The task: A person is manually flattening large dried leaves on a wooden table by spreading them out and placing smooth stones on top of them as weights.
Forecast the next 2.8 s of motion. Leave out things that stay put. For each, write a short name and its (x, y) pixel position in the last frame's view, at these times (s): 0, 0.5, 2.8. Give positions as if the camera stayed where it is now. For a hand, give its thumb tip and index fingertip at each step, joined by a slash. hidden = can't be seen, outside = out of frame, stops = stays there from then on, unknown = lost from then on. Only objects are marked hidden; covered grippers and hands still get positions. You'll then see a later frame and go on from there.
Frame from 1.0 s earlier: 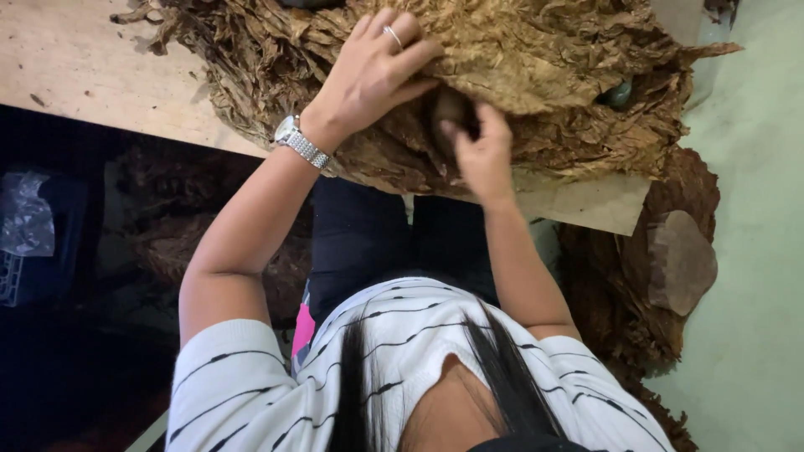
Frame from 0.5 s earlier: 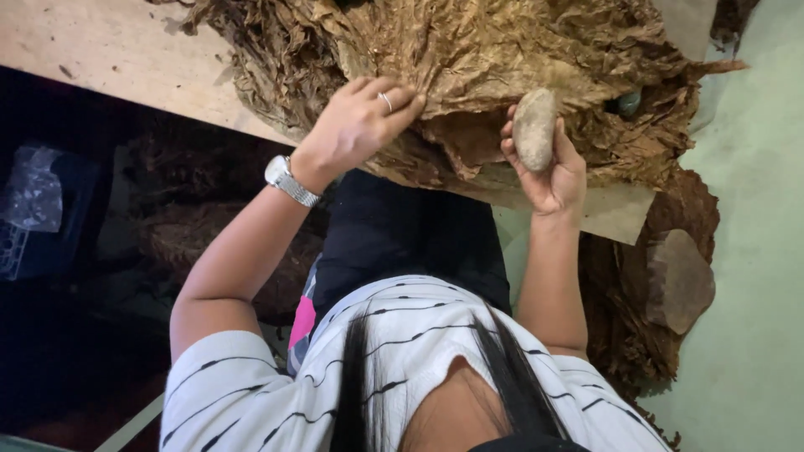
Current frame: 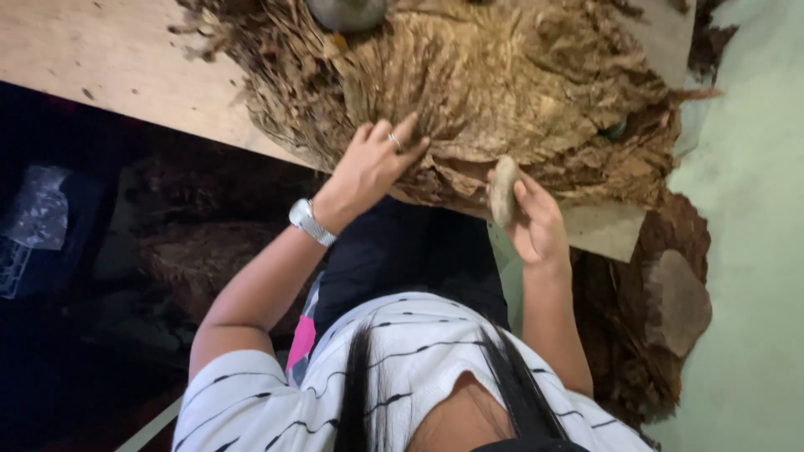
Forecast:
small oval grey stone: (504, 191) (439, 124) (460, 145)
large tan dried leaf: (484, 90) (474, 71) (504, 99)
left hand: (402, 161)/(423, 144) (401, 173)/(420, 157) (563, 99)/(588, 29)
right hand: (520, 183)/(504, 170) (431, 146)/(446, 96) (606, 5)/outside

